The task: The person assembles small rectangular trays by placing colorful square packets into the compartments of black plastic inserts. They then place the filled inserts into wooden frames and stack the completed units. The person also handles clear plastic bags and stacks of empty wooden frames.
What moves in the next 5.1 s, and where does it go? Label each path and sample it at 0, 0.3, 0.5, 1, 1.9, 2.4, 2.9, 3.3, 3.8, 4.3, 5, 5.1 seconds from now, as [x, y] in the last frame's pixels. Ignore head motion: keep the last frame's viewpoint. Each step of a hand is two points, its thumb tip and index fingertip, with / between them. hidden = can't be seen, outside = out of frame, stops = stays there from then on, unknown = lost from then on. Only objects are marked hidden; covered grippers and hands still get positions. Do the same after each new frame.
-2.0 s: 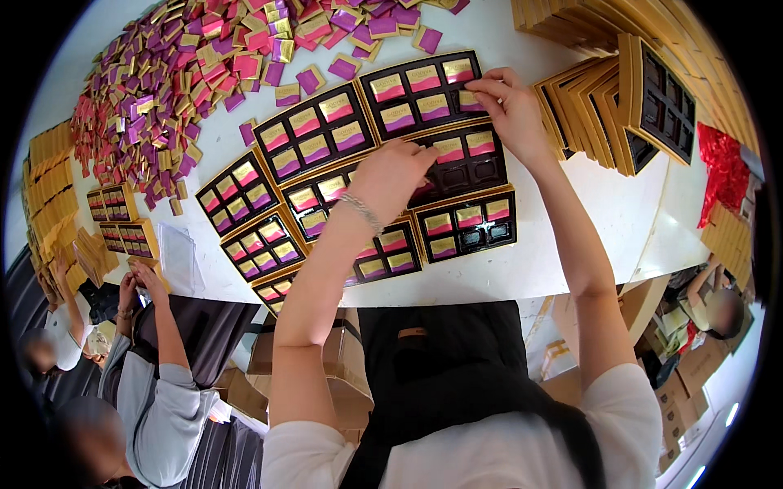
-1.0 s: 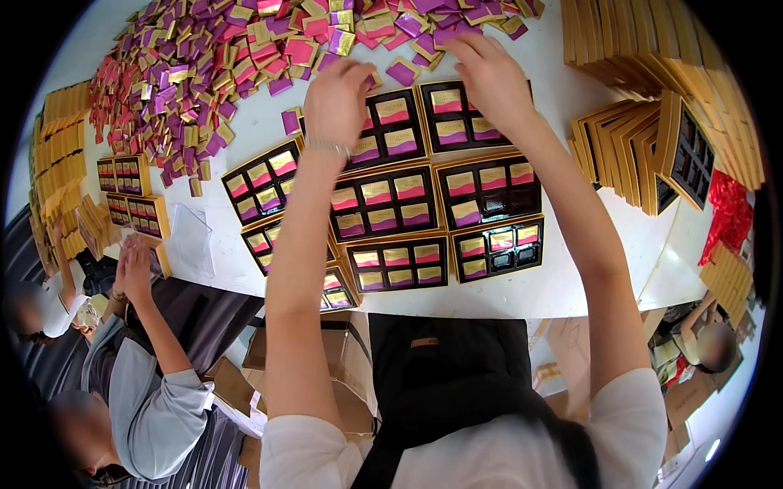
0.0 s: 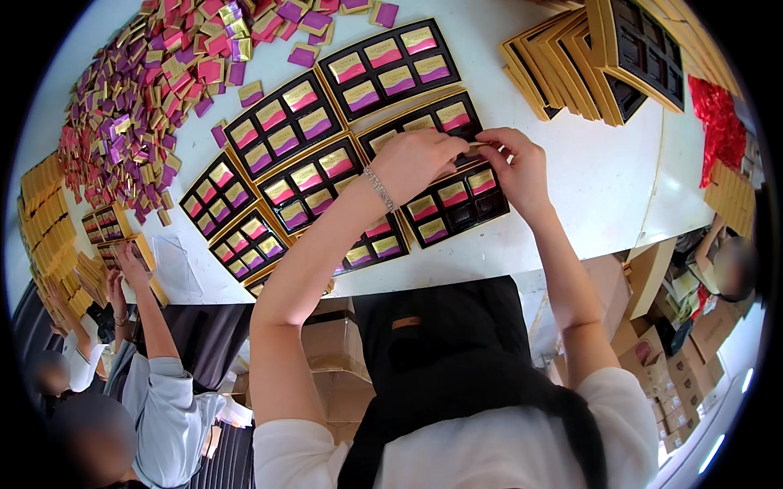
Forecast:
gold-framed tray of packets: [456, 204] [456, 204] [456, 204] [456, 204] [456, 204] [456, 204] [456, 204] [451, 200] [456, 201] [493, 224] hidden hidden
purple and gold packet: [458, 155] [442, 147] [442, 153] [439, 154] [433, 156] [433, 156] [433, 156] [433, 156] [433, 156] hidden hidden hidden
purple and gold packet: [478, 147] [466, 147] [461, 147] [462, 146] [465, 143] [465, 143] [465, 143] [465, 143] [465, 143] hidden hidden hidden
purple and gold packet: hidden hidden hidden hidden [250, 73] [438, 201] hidden hidden hidden hidden hidden hidden
purple and gold packet: hidden hidden hidden hidden [305, 39] [489, 165] [488, 207] hidden hidden hidden hidden hidden
left hand: [450, 163]/[457, 150] [439, 142]/[445, 127] [433, 156]/[434, 147] [452, 195]/[444, 155] [251, 80]/[242, 74] [429, 205]/[434, 189] [460, 237]/[464, 212] [452, 236]/[461, 209] [466, 236]/[468, 208] [506, 247]/[514, 228] [349, 337]/[348, 345] [353, 336]/[348, 348]
right hand: [483, 149]/[481, 136] [477, 143]/[473, 134] [475, 150]/[473, 137] [459, 193]/[463, 149] [308, 36]/[301, 32] [496, 165]/[493, 145] [494, 220]/[495, 198] [466, 236]/[484, 198] [472, 232]/[477, 197] [517, 229]/[524, 200] [328, 317]/[336, 311] [340, 299]/[347, 294]

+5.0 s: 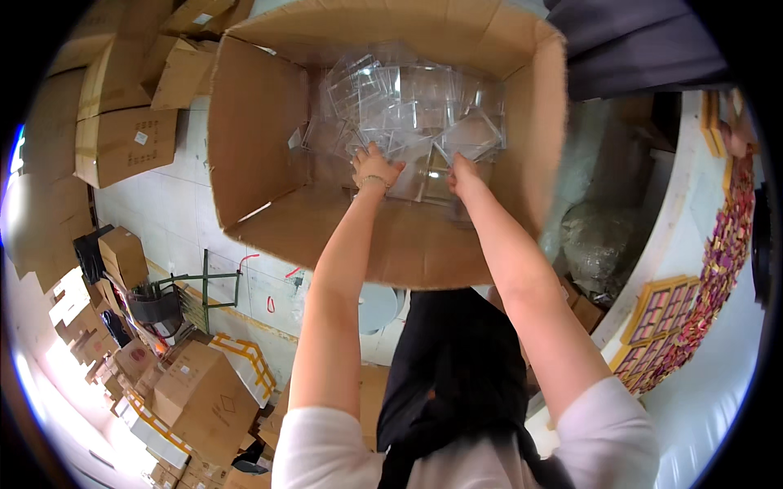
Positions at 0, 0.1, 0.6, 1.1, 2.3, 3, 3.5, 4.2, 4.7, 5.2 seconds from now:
gold-framed tray of packets: hidden hidden hidden hidden [573, 413] [573, 413] [573, 413] [573, 413] [570, 408] [552, 426]
bunch of clear plastic lids: [410, 141] [410, 141] [378, 154] [371, 155] [430, 127] [695, 385] [675, 362] hidden hidden hidden
clear plastic lid: hidden hidden hidden hidden hidden hidden [678, 389] [595, 448] [581, 426] [556, 430]
left hand: [403, 166]/[368, 142] [398, 170]/[363, 139] [375, 160]/[332, 141] [370, 156]/[326, 129] [477, 231]/[418, 133] [664, 413]/[689, 407] [678, 368]/[687, 368] [584, 433]/[592, 419] [577, 387]/[583, 372] [560, 405]/[566, 394]
right hand: [452, 151]/[447, 162] [441, 162]/[438, 170] [400, 148]/[384, 161] [388, 140]/[381, 146] [493, 196]/[445, 138] [664, 413]/[678, 391] [666, 379]/[670, 370] [554, 437]/[588, 438] [544, 412]/[581, 407] [524, 423]/[557, 420]

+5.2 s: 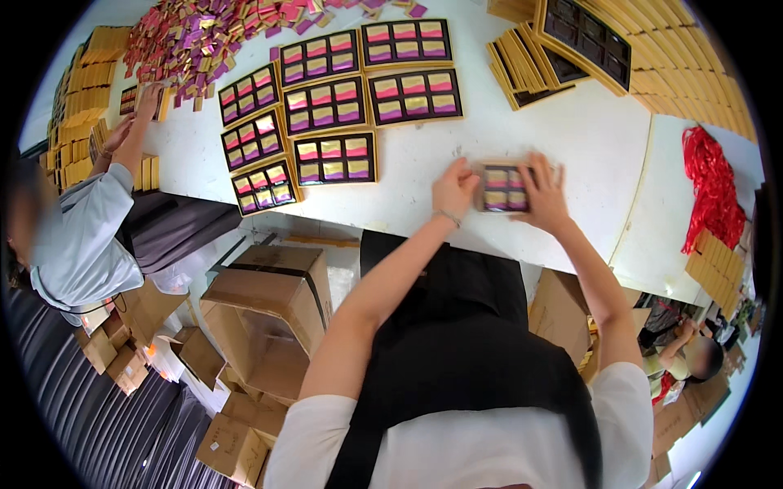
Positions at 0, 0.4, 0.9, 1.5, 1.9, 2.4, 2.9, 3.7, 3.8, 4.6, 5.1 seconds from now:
gold-framed tray of packets: [514, 188] [561, 182] stops
gold-framed tray of packets: [334, 159] [335, 161] [365, 167] [417, 179] [420, 182] [440, 184] [582, 197] [615, 211] stops
gold-framed tray of packets: [415, 95] [415, 95] [415, 95] [415, 95] [415, 95] [415, 95] [414, 94] [434, 171] [434, 171] [431, 171] [504, 186]
clear plastic lid: [514, 188] [567, 182] [567, 182] [567, 182] [567, 182] [567, 182] hidden hidden hidden hidden hidden
clear plastic lid: hidden hidden outside [415, 189] [415, 177] [440, 181] [582, 196] [615, 210] stops
clear plastic lid: hidden hidden hidden hidden hidden hidden hidden [352, 24] [388, 87] [425, 168] [503, 185]
left hand: [474, 181]/[465, 164] [309, 157]/[286, 153] [339, 168]/[320, 158] [402, 199]/[397, 157] [378, 170]/[377, 165] [399, 180]/[388, 167] [437, 119]/[413, 74] [335, 124]/[345, 113] [357, 129]/[363, 108] [402, 177]/[392, 164] [448, 148]/[427, 107]
right hand: [516, 220]/[520, 163] [426, 37]/[444, 24] outside [456, 248]/[445, 178] [436, 220]/[423, 166] [457, 212]/[439, 163] [564, 224]/[575, 170] [453, 27]/[453, 30] [466, 110]/[472, 97] [465, 201]/[456, 141] [510, 221]/[519, 172]

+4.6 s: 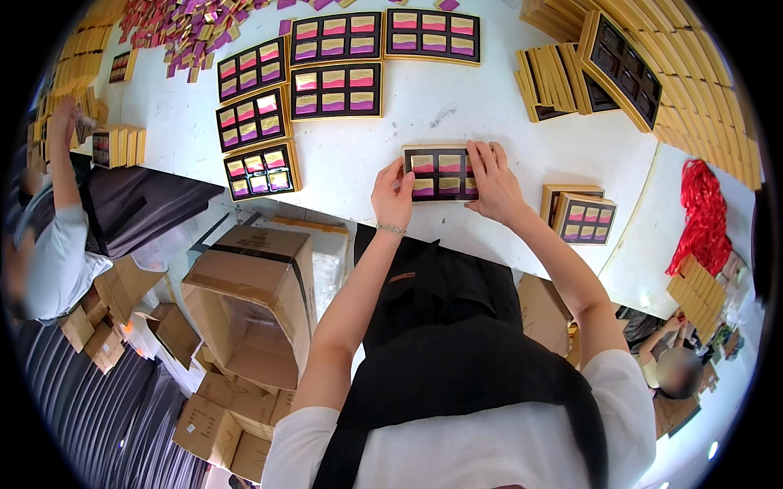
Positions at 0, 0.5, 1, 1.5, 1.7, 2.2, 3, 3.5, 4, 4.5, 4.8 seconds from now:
gold-framed tray of packets: [445, 174] [514, 197] [544, 175] stops
gold-framed tray of packets: [433, 34] [433, 34] [451, 82] [438, 176] [422, 160] [429, 183] [507, 195] [492, 176] stops
gold-framed tray of packets: [335, 90] [335, 90] [335, 90] [335, 90] [335, 90] [335, 90] [339, 91] [371, 98] [356, 92] [356, 92] [364, 96]
clear plastic lid: [445, 174] [514, 197] [545, 185] stops
clear plastic lid: hidden hidden hidden outside [386, 119] [431, 183] [508, 195] [494, 182] stops
clear plastic lid: hidden hidden hidden hidden hidden hidden hidden outside [351, 134] [380, 97] [373, 101]
left hand: [410, 173]/[400, 157] [464, 150]/[449, 105] [447, 107]/[455, 54] [446, 203]/[429, 137] [409, 181]/[347, 106] [376, 184]/[366, 173] [361, 107]/[331, 84] [351, 111]/[318, 89] [329, 164]/[320, 107] [320, 109]/[307, 102] [335, 106]/[325, 98]
right hand: [470, 204]/[471, 144] [511, 228]/[527, 182] [505, 93]/[529, 52] outside [447, 143]/[430, 117] [469, 216]/[447, 159] [523, 233]/[519, 174] outside [432, 134]/[373, 119] [416, 128]/[383, 65] [405, 137]/[368, 76]

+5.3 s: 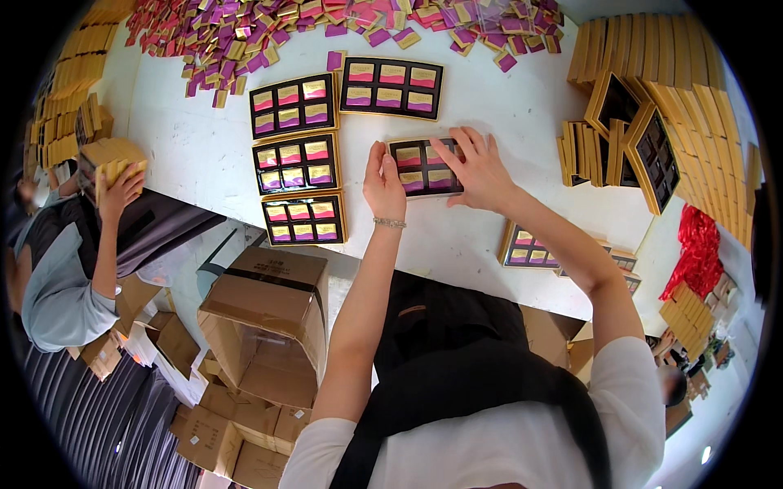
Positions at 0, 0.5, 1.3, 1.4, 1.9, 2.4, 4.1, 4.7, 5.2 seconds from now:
gold-framed tray of packets: [432, 166] [436, 167] [535, 242] [546, 252] stops
gold-framed tray of packets: [391, 87] [391, 87] [391, 87] [392, 84] [467, 181] [459, 192] [513, 180] stops
gold-framed tray of packets: [303, 221] [303, 221] [303, 221] [303, 221] [303, 221] [303, 221] [348, 226] [400, 221] [402, 220]
clear plastic lid: [432, 166] [435, 167] [533, 241] [545, 252] stops
clear plastic lid: hidden hidden hidden hidden [511, 2] [459, 193] [525, 172] stops
clear plastic lid: hidden hidden hidden hidden hidden hidden [481, 14] [401, 222] [402, 220]
left hand: [387, 158]/[376, 143] [384, 154]/[378, 142] [420, 130]/[399, 67] [385, 124]/[412, 55] [458, 190]/[494, 158] [404, 176]/[401, 163] [305, 229]/[299, 217] [352, 217]/[349, 202] [372, 215]/[356, 198]
right hand: [454, 201]/[435, 142] [452, 207]/[443, 148] [525, 264]/[545, 218] [532, 278]/[556, 234] [490, 12]/outside [478, 227]/[479, 168] outside [421, 249]/[383, 225] [421, 243]/[387, 222]

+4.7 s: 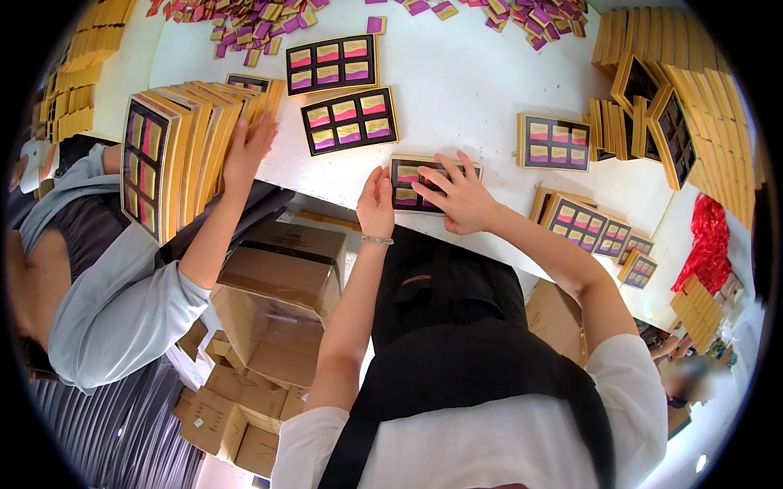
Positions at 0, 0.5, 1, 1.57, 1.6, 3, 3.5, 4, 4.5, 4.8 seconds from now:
gold-framed tray of packets: [434, 185] [438, 185] [564, 148] stops
gold-framed tray of packets: [349, 121] [349, 121] [345, 124] [388, 126] [391, 128] [385, 146] [379, 146] [389, 134] [471, 140] [408, 213]
clear plastic lid: [436, 186] [436, 185] [566, 148] hidden hidden [552, 155] stops
clear plastic lid: hidden hidden hidden outside outside [382, 147] [377, 147] [388, 131] [472, 136] [410, 212]
clear plastic lid: hidden hidden hidden hidden hidden hidden hidden [286, 297] [292, 275] [282, 315]
left hand: [384, 180]/[380, 168] [405, 180]/[387, 163] [290, 134]/[277, 127] [358, 148]/[348, 134] [359, 148]/[349, 134] [361, 130]/[359, 121] [365, 124]/[364, 113] [291, 287]/[293, 289] [304, 283]/[305, 282] [273, 331]/[266, 322]
right hand: [453, 216]/[418, 187] [453, 210]/[421, 185] [517, 143]/[524, 84] outside outside [411, 164]/[379, 133] [405, 158]/[377, 122] [421, 142]/[393, 108] [479, 153]/[468, 108] [384, 254]/[356, 239]

